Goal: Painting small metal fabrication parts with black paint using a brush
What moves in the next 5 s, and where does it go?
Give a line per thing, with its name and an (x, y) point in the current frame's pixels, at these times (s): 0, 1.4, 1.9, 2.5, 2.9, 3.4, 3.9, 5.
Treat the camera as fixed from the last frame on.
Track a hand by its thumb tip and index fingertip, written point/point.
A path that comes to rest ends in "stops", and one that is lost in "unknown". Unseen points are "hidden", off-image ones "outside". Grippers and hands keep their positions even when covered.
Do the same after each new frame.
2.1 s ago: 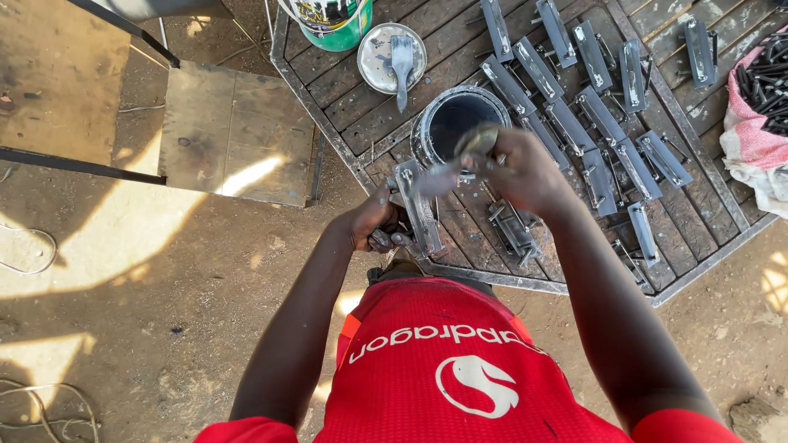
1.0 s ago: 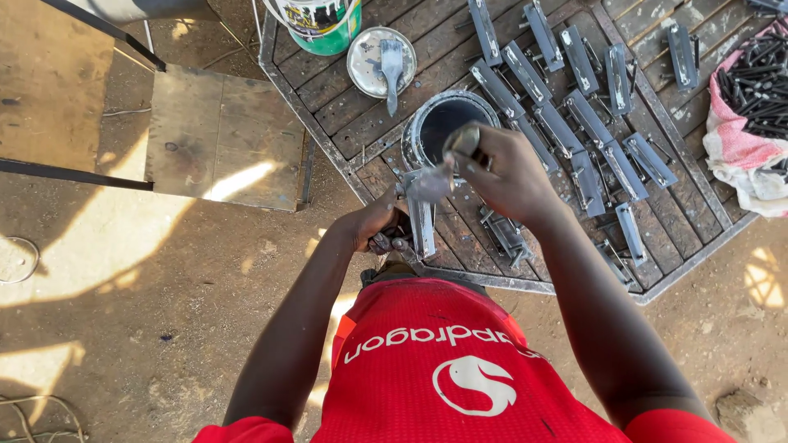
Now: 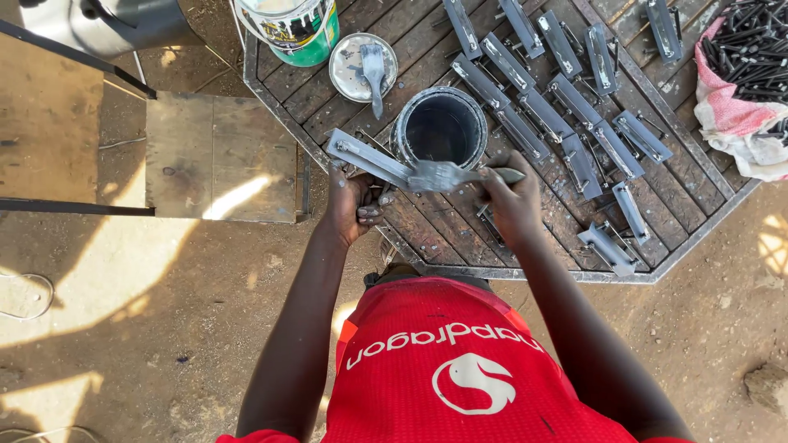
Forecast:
paintbrush with dark handle: (462, 177) (425, 107) stops
grey metal angle bracket with bolts: (369, 160) (372, 194) (407, 215) (474, 227) (522, 225) (561, 176) (529, 37) hidden
left hand: (336, 154)/(385, 185) (357, 174)/(377, 208) (391, 193)/(411, 237) (447, 204)/(449, 242) (507, 199)/(496, 212) (504, 182)/(490, 188) (396, 151)/(387, 156) (426, 182)/(434, 186)
right hand: (485, 174)/(487, 169) (390, 212)/(391, 168) (412, 224)/(413, 199) (482, 235)/(471, 211) (519, 231)/(501, 213) (566, 181)/(550, 169) (537, 43)/(528, 44) (514, 150)/(509, 142)

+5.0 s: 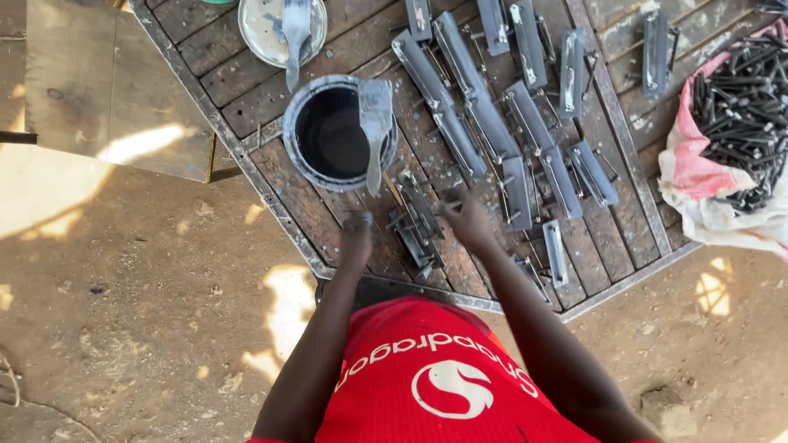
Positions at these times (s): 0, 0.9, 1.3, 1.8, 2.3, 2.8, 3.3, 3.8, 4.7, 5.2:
paintbrush with dark handle: (374, 129) (374, 129) (374, 129) (374, 129) (374, 129) (374, 129) (374, 129) (374, 129) (406, 144) (373, 166)
worn metal angle bracket with holes: (419, 206) (427, 254) (423, 257) (380, 255) (413, 267) (384, 265) (411, 259) (417, 253) (253, 176) (268, 126)
left hand: (355, 216)/(363, 222) (421, 260)/(416, 247) (413, 265)/(414, 257) (369, 256)/(369, 249) (410, 268)/(406, 264) (374, 265)/(373, 252) (406, 260)/(404, 251) (408, 288)/(411, 285) (245, 204)/(252, 212) (246, 156)/(254, 168)
right hand: (442, 208)/(442, 197) (454, 257)/(449, 239) (435, 257)/(433, 248) (448, 249)/(454, 236) (412, 271)/(420, 261) (427, 283)/(428, 271) (423, 272)/(419, 254) (421, 255)/(421, 244) (385, 185)/(377, 180) (341, 174)/(337, 158)

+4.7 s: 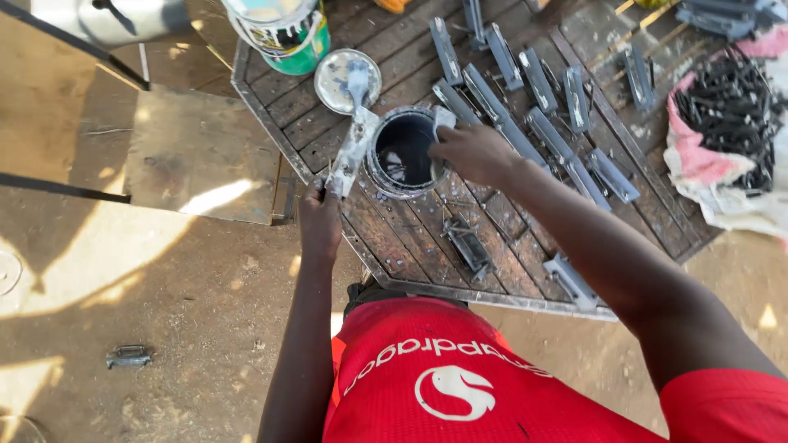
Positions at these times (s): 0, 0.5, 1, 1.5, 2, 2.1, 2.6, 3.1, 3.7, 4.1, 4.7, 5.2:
paintbrush with dark handle: (441, 135) (405, 146) (400, 145) (410, 137) (457, 146) (458, 145) (411, 138) (449, 139) (448, 140) (418, 147) (416, 137) (455, 146)
worn metal angle bracket with holes: (351, 153) (356, 114) (349, 102) (357, 113) (371, 136) (371, 140) (373, 149) (370, 151) (369, 144) (369, 145) (364, 139) (375, 142)
left hand: (338, 182)/(343, 190) (330, 144)/(337, 154) (328, 132)/(331, 138) (327, 139)/(333, 146) (328, 142)/(336, 158) (331, 143)/(337, 158) (340, 146)/(348, 162) (326, 149)/(336, 165) (328, 144)/(339, 159) (321, 148)/(332, 158) (318, 144)/(328, 157) (332, 142)/(341, 158)
right hand: (448, 160)/(439, 157) (411, 153)/(403, 141) (395, 152)/(394, 141) (411, 142)/(413, 135) (481, 139)/(476, 140) (484, 138)/(479, 138) (433, 125)/(430, 126) (475, 134)/(474, 135) (474, 135)/(472, 137) (416, 152)/(422, 140) (415, 145)/(418, 140) (478, 144)/(476, 146)

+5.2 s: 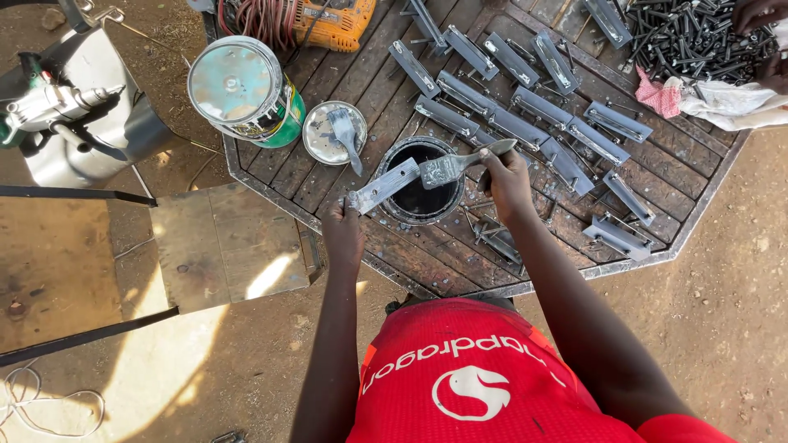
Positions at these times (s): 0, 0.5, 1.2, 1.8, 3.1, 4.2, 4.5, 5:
paintbrush with dark handle: (462, 164) (421, 170) (436, 165) (467, 156) (471, 161) (449, 177) (446, 186) (459, 180)
worn metal angle bracket with holes: (384, 186) (390, 187) (388, 190) (393, 188) (411, 194) (414, 177) (424, 175) (425, 172)
left hand: (345, 201)/(359, 213) (361, 197)/(377, 206) (361, 198)/(372, 212) (351, 197)/(366, 211) (384, 216)/(378, 228) (387, 208)/(387, 219) (394, 203)/(396, 214) (397, 203)/(400, 213)
right hand: (483, 154)/(481, 156) (443, 154)/(442, 155) (457, 150)/(458, 150) (492, 146)/(492, 147) (493, 145)/(495, 144) (474, 163)/(472, 158) (470, 167)/(472, 164) (482, 164)/(482, 160)

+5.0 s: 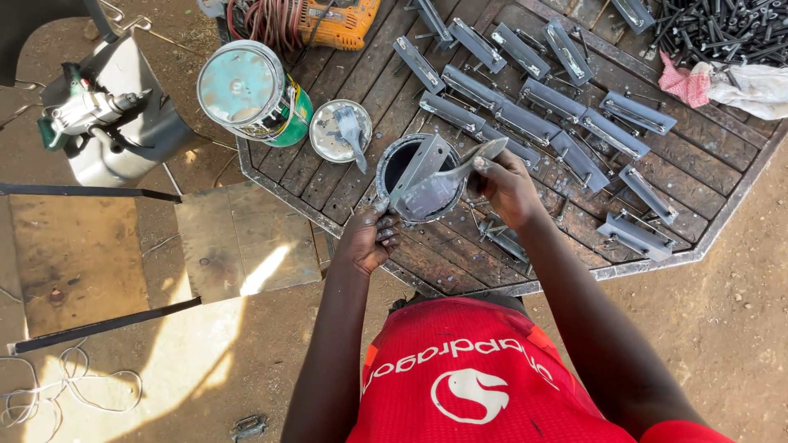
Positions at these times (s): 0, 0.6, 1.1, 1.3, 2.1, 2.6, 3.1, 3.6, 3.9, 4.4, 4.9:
paintbrush with dark handle: (449, 180) (503, 132) (444, 176) (473, 152) (478, 165) (459, 177) (438, 157) (429, 159) stops
worn metal angle bracket with holes: (419, 171) (414, 189) (416, 201) (412, 199) (398, 191) (390, 195) (392, 203) (407, 215) (393, 218) (386, 220) (376, 203)
left hand: (391, 202)/(393, 213) (386, 206)/(387, 218) (386, 209)/(399, 205) (383, 212)/(397, 203) (368, 208)/(377, 215) (364, 212)/(366, 224) (368, 217)/(375, 227) (382, 232)/(382, 232) (382, 231)/(382, 223) (372, 232)/(378, 219) (363, 223)/(360, 230)
right hand: (474, 163)/(474, 159) (527, 123)/(526, 120) (468, 152)/(468, 147) (500, 132)/(498, 130) (494, 166)/(497, 158) (476, 187)/(466, 173) (453, 196)/(434, 180) (422, 222)/(413, 196) (396, 232)/(399, 223) (390, 226)/(393, 215) (385, 215)/(393, 215)

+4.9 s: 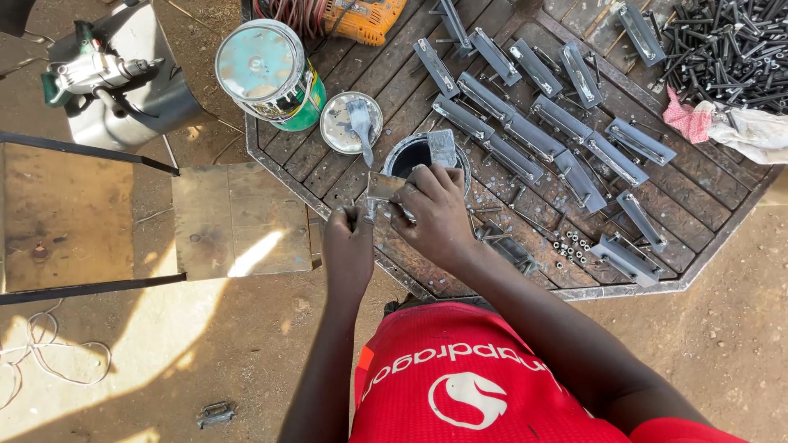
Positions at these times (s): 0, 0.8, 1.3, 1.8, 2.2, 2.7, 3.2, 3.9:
paintbrush with dark handle: (443, 153) (443, 164) (431, 160) (415, 173) (464, 170) (471, 177) (454, 194) (478, 176)
worn metal angle bracket with holes: (385, 190) (361, 201) (345, 198) (344, 194) (372, 186) (380, 189) (378, 187) (405, 183)
left hand: (370, 208)/(365, 215) (336, 220)/(341, 226) (316, 218)/(324, 219) (316, 211)/(324, 218) (339, 209)/(350, 215) (349, 208)/(360, 214) (348, 209)/(358, 209) (374, 200)/(382, 203)
right hand: (393, 203)/(401, 203) (458, 192)/(440, 188) (429, 170)/(434, 149) (413, 184)/(409, 170) (480, 159)/(480, 160) (488, 170)/(490, 171) (459, 215)/(450, 210) (510, 163)/(509, 163)

